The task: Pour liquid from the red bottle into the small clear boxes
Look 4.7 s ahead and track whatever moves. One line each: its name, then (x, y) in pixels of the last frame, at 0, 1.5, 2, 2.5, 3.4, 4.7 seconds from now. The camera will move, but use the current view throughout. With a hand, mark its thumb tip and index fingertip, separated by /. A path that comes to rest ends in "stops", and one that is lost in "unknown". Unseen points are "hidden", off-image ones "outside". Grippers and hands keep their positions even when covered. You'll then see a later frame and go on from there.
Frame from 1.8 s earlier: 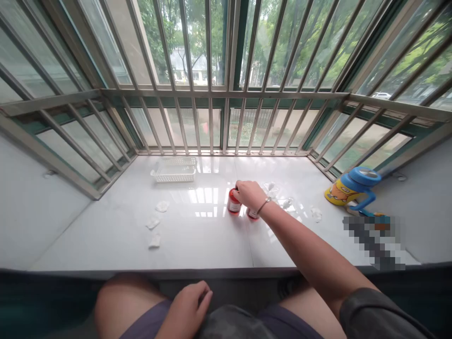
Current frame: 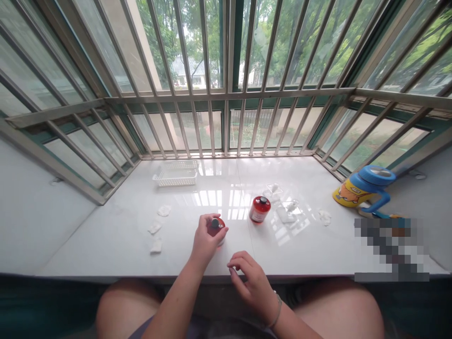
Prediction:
black bottle cap: (215, 224) (214, 223) (241, 225) (302, 236) (307, 233) (307, 233)
small clear square container: (286, 214) (286, 214) (286, 214) (286, 214) (286, 214) (259, 211)
white pump dispenser top: (291, 206) (291, 206) (291, 206) (291, 206) (291, 206) (261, 201)
right hand: (235, 271)/(228, 269) (214, 229)/(211, 220) (241, 229)/(240, 223) (296, 232)/(296, 232) (271, 185)/(275, 183) (264, 202)/(265, 201)

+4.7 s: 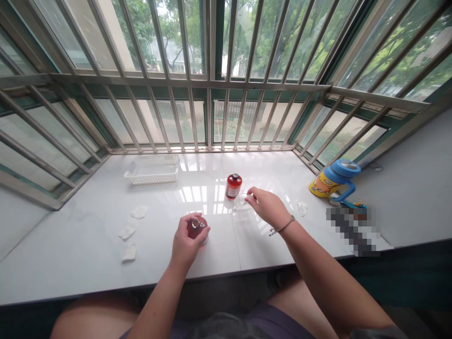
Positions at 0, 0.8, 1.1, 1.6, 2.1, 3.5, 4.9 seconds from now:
small clear square container: (242, 209) (268, 204) (258, 218) (235, 254) (239, 252) (238, 249) (238, 248)
white pump dispenser top: (244, 198) (272, 194) (259, 207) (240, 242) (241, 242) (242, 241) (244, 240)
left hand: (206, 227)/(197, 221) (206, 227)/(197, 221) (206, 225)/(198, 218) (246, 267)/(235, 235) (243, 254)/(244, 240) (244, 255)/(240, 230) (246, 254)/(238, 229)
right hand: (248, 198)/(249, 197) (274, 195)/(276, 194) (257, 207)/(258, 206) (244, 245)/(240, 232) (245, 250)/(247, 233) (244, 244)/(249, 231) (244, 245)/(252, 228)

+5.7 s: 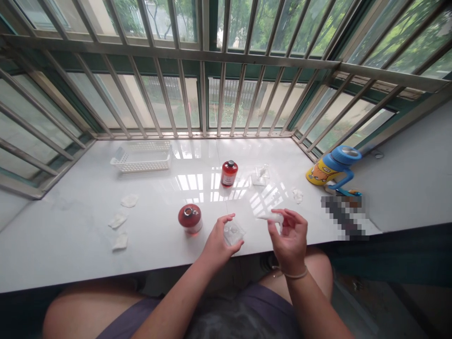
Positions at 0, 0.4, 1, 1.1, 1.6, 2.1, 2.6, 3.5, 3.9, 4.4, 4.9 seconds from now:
red bottle with white label: (190, 218) (190, 218) (190, 218) (190, 218) (190, 218) (187, 228) (229, 263) (245, 257) (260, 244) (256, 240) (250, 238)
small clear square container: (234, 233) (232, 233) (234, 234) (234, 234) (228, 232) (225, 226) (229, 226) (229, 226) (228, 226) (220, 225) (217, 227)
white pump dispenser top: (273, 218) (304, 198) (299, 198) stops
left hand: (240, 243)/(232, 220) (239, 242)/(232, 221) (244, 248)/(234, 220) (249, 256)/(236, 224) (197, 226)/(170, 209) (199, 234)/(182, 219) (247, 279)/(218, 245) (260, 281)/(239, 238) (236, 236)/(220, 215) (213, 236)/(211, 210) (210, 233)/(209, 210)
right hand: (269, 222)/(285, 210) (303, 199)/(307, 196) (297, 204)/(297, 201) (283, 213)/(282, 209) (230, 244)/(226, 234) (225, 245)/(221, 233) (232, 269)/(240, 241) (235, 263)/(252, 237) (248, 250)/(267, 230) (248, 247)/(261, 226) (243, 246)/(253, 224)

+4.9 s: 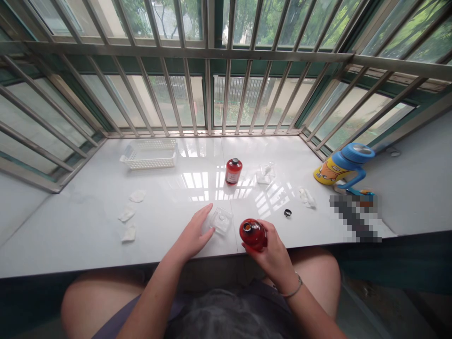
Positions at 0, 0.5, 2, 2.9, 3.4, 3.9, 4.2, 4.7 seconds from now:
red bottle with white label: (254, 235) (254, 235) (245, 231) (244, 230) (244, 229) stops
small clear square container: (221, 223) (221, 225) (215, 239) stops
left hand: (213, 229)/(213, 207) (225, 233)/(223, 210) (216, 250)/(221, 223) stops
right hand: (247, 243)/(257, 222) (246, 242)/(257, 221) (255, 236)/(237, 219) (255, 232)/(238, 218) stops

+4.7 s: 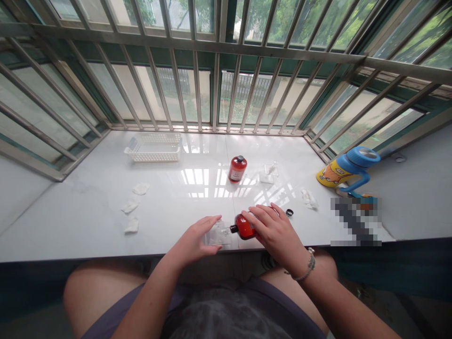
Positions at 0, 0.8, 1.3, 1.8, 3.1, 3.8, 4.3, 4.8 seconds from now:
right hand: (256, 226)/(243, 214) (257, 225)/(244, 214) (258, 224)/(243, 212) (258, 223)/(244, 212) (262, 221)/(245, 211) stops

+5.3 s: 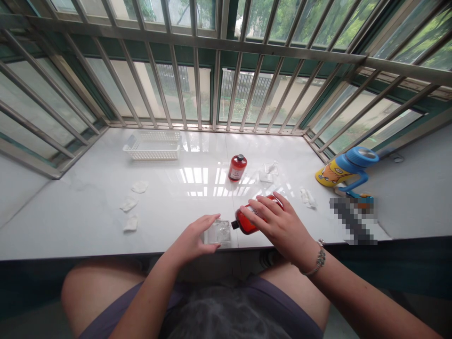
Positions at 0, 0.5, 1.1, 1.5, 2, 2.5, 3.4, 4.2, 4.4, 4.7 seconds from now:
red bottle with white label: (254, 217) (254, 216) (253, 215) (251, 216) (246, 218) (245, 219) (255, 212) (257, 210) stops
black bottle cap: (289, 211) (289, 211) (289, 211) (289, 211) (289, 211) (289, 211) (289, 211) (293, 210) (281, 207) (275, 207)
small clear square container: (218, 233) (219, 232) (219, 232) (218, 233) (218, 232) (217, 233) (213, 227) (214, 221) stops
left hand: (217, 244)/(222, 216) (216, 245)/(222, 216) (216, 245)/(221, 216) (216, 245)/(221, 216) (215, 245)/(222, 216) (216, 245)/(221, 216) (211, 237)/(210, 213) (241, 233)/(246, 211) (258, 228)/(256, 198) (264, 226)/(265, 195)
right hand: (260, 218)/(242, 211) (260, 217)/(243, 209) (260, 216)/(243, 209) (258, 217)/(240, 211) (252, 219)/(235, 213) (250, 219)/(234, 213) (248, 220)/(258, 200) (287, 209)/(288, 205) (277, 209)/(282, 198) (270, 211)/(273, 196)

